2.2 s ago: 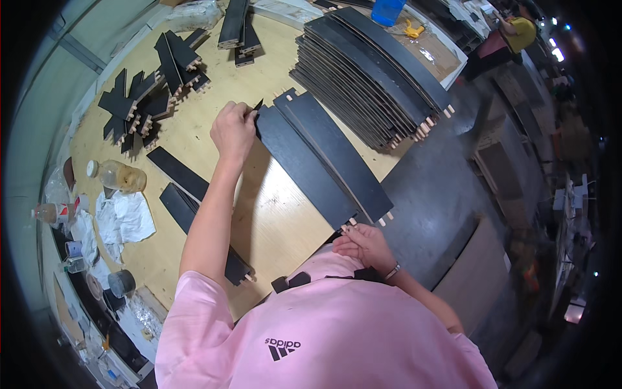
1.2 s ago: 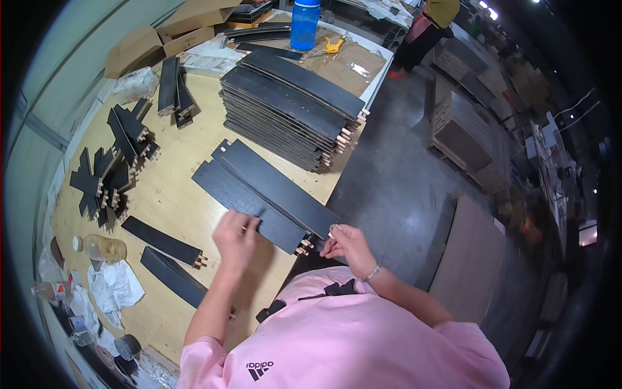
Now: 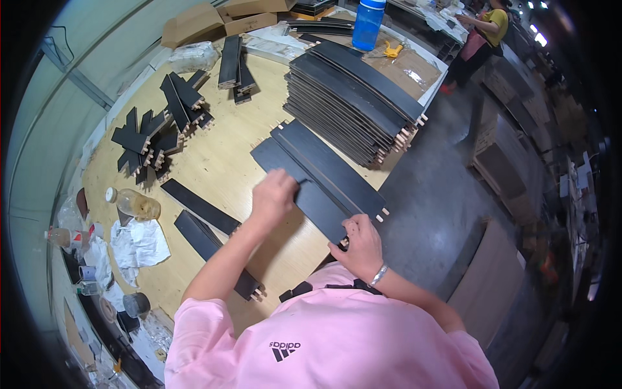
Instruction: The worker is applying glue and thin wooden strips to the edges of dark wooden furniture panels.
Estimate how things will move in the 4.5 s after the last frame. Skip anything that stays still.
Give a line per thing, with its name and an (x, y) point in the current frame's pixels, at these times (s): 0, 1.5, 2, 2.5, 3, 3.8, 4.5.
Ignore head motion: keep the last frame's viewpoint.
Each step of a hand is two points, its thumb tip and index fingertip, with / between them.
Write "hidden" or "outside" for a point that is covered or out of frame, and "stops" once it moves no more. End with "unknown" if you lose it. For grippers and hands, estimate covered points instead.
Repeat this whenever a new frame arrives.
small dark scraper blade: (302, 182) (287, 178) (259, 153) (322, 225) (324, 211) (296, 176) (253, 151)
left hand: (283, 180)/(283, 180) (274, 189)/(284, 177) (257, 155)/(256, 152) (307, 222)/(312, 220) (320, 230)/(324, 225) (278, 174)/(276, 172) (253, 162)/(251, 161)
right hand: (334, 244)/(344, 224) (339, 255)/(349, 225) (338, 255)/(348, 224) (337, 254)/(349, 225) (334, 255)/(356, 233) (337, 255)/(358, 242) (359, 245)/(357, 246)

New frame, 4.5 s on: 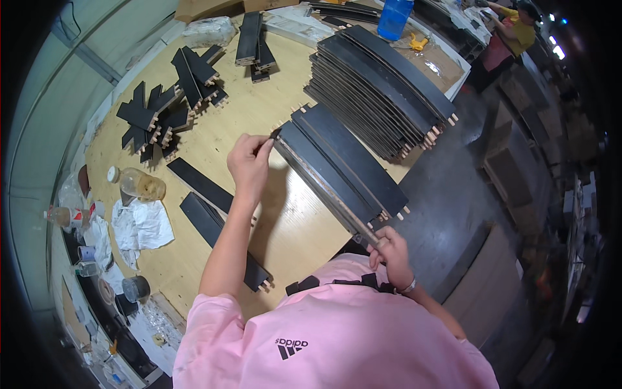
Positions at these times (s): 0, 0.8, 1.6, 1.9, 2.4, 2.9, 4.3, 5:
small dark scraper blade: (275, 133) hidden (338, 217) (292, 226) (250, 267) (237, 261) (229, 262) (210, 260)
dark wooden panel with dowels: (326, 190) (330, 189) (323, 188) (278, 193) (226, 164) (237, 161) (227, 169) (229, 223)
small stack of dark wooden panels: (202, 186) (202, 186) (202, 186) (202, 186) (202, 186) (214, 184) (215, 187) (214, 239)
left hand: (274, 144)/(271, 143) (288, 153)/(290, 151) (331, 228)/(328, 227) (284, 233)/(281, 231) (249, 274)/(246, 273) (237, 269)/(234, 268) (230, 270)/(228, 270) (212, 264)/(213, 263)
right hand: (376, 241)/(373, 241) (384, 235)/(362, 243) (376, 235)/(358, 242) (329, 221)/(314, 232) (248, 207)/(263, 191) (241, 186)/(255, 162) (247, 196)/(252, 170) (234, 251)/(241, 237)

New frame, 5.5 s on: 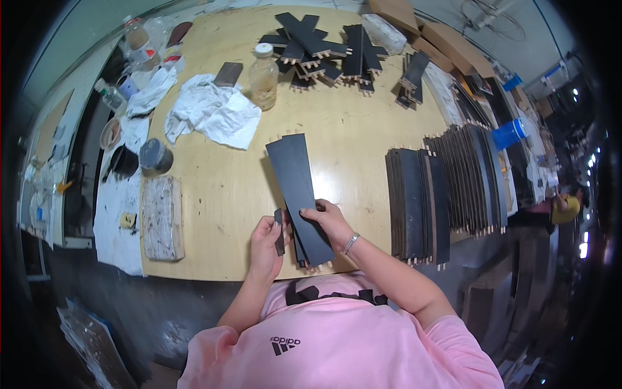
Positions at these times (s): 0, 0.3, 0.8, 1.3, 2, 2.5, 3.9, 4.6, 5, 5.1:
small dark scraper blade: (279, 224) (261, 246) (204, 252) (171, 277) (247, 259) (363, 256) (427, 142) (425, 267) (423, 240) (423, 235)
dark wooden panel with dowels: (301, 194) (273, 219) (233, 224) (201, 234) (258, 191) stops
small stack of dark wooden panels: (294, 196) (271, 222) (230, 225) (197, 232) (202, 229) (202, 229) hidden hidden hidden hidden
stack of dark wooden panels: (296, 204) (270, 226) (225, 234) (185, 240) (245, 195) stops
dark wooden panel with dowels: (440, 207) (440, 207) (440, 207) (440, 207) (440, 207) (440, 207) (428, 215) stops
left hand: (278, 224)/(279, 224) (262, 244)/(263, 244) (206, 257)/(209, 257) (171, 283)/(175, 281) (245, 266)/(246, 266) (359, 259)/(359, 262) (422, 150)/(421, 149) (415, 253)/(421, 252) (418, 258)/(420, 256) (419, 232)/(418, 230)
right hand: (301, 210)/(304, 208) (278, 236)/(292, 214) (232, 238)/(253, 201) (205, 243)/(219, 210) (331, 261)/(337, 249) (417, 280)/(412, 275) (414, 269)/(408, 276) (414, 272)/(408, 277) (407, 276)/(431, 262) (406, 276)/(431, 260)

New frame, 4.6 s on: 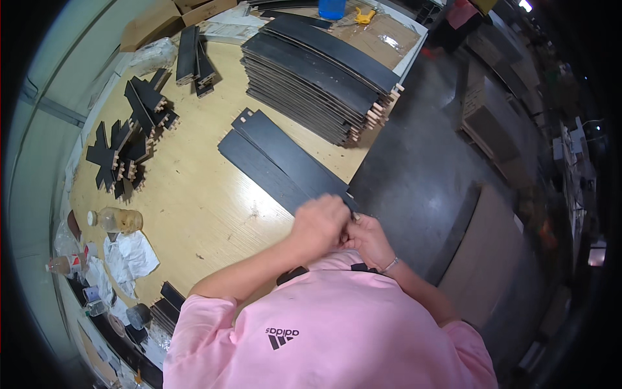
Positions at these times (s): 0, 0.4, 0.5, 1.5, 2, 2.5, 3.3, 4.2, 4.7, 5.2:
small dark scraper blade: (350, 209) (315, 195) (309, 193) hidden hidden (176, 137) (223, 131) (263, 169) (270, 178) (277, 186)
dark wooden panel with dowels: (294, 161) (296, 165) (299, 165) (300, 171) (305, 173) (267, 193) (200, 234) stops
dark wooden panel with dowels: (264, 172) (264, 172) (264, 172) (264, 172) (264, 172) (269, 175) (277, 180) (285, 191) (280, 187) (290, 200)
left hand: (327, 207)/(329, 203) (328, 215)/(327, 213) (301, 195)/(297, 196) (326, 210)/(325, 208) (316, 197)/(319, 193) (177, 146)/(175, 151) (224, 141)/(218, 143) (275, 192)/(273, 192) (329, 244)/(326, 242) (273, 192)/(273, 197)
right hand: (347, 220)/(347, 230) (342, 232)/(355, 196) (343, 231)/(353, 194) (357, 218)/(342, 223) (364, 210)/(344, 221) (318, 230)/(313, 235) (332, 231)/(332, 243) (357, 208)/(331, 239) (363, 206)/(331, 229) (339, 231)/(331, 231)

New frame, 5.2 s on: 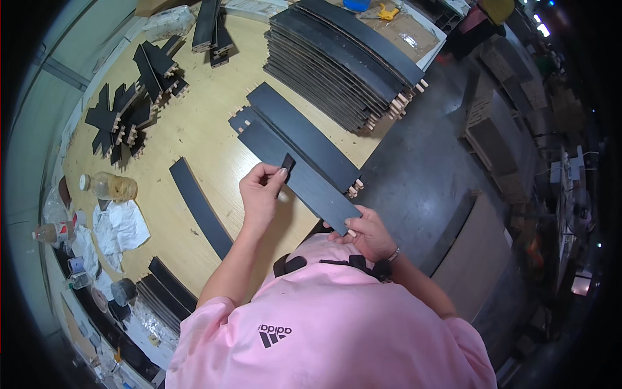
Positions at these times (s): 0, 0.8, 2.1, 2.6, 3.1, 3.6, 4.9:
small dark scraper blade: (288, 164) (250, 155) hidden (274, 221) (258, 162) hidden (240, 79)
dark wooden panel with dowels: (300, 180) (294, 173) (288, 169) (210, 193) (185, 181) stops
left hand: (283, 170)/(282, 175) (250, 160)/(249, 161) (320, 215)/(319, 213) (267, 230)/(259, 228) (254, 172)/(251, 171) (280, 112)/(277, 113) (239, 86)/(234, 89)
right hand: (346, 216)/(337, 217) (342, 227)/(341, 221) (337, 230)/(330, 219) (273, 232)/(268, 236) (331, 198)/(337, 172) (340, 198)/(356, 172) (336, 187)/(352, 159)

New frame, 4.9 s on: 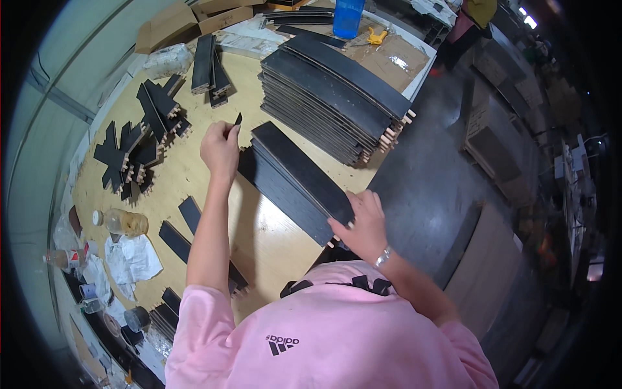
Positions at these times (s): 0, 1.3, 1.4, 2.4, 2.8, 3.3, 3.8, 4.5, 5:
small dark scraper blade: (238, 121) hidden hidden (189, 190) (352, 213) (317, 176) (285, 144) hidden hidden
dark wooden panel with dowels: (305, 175) (321, 196) (320, 195) (199, 245) stops
left hand: (238, 128)/(233, 131) (277, 160)/(277, 158) (256, 144)/(255, 144) (188, 200)/(188, 203) (338, 214)/(335, 211) (274, 154)/(274, 153) (272, 148)/(268, 148) (335, 205)/(334, 205) (299, 173)/(298, 171)
right hand: (335, 220)/(348, 193) (373, 223)/(350, 235) (371, 222)/(349, 235) (286, 263)/(284, 252) (339, 228)/(353, 201) (334, 228)/(348, 203) (333, 229)/(348, 205) (334, 223)/(347, 202) (331, 226)/(346, 200)

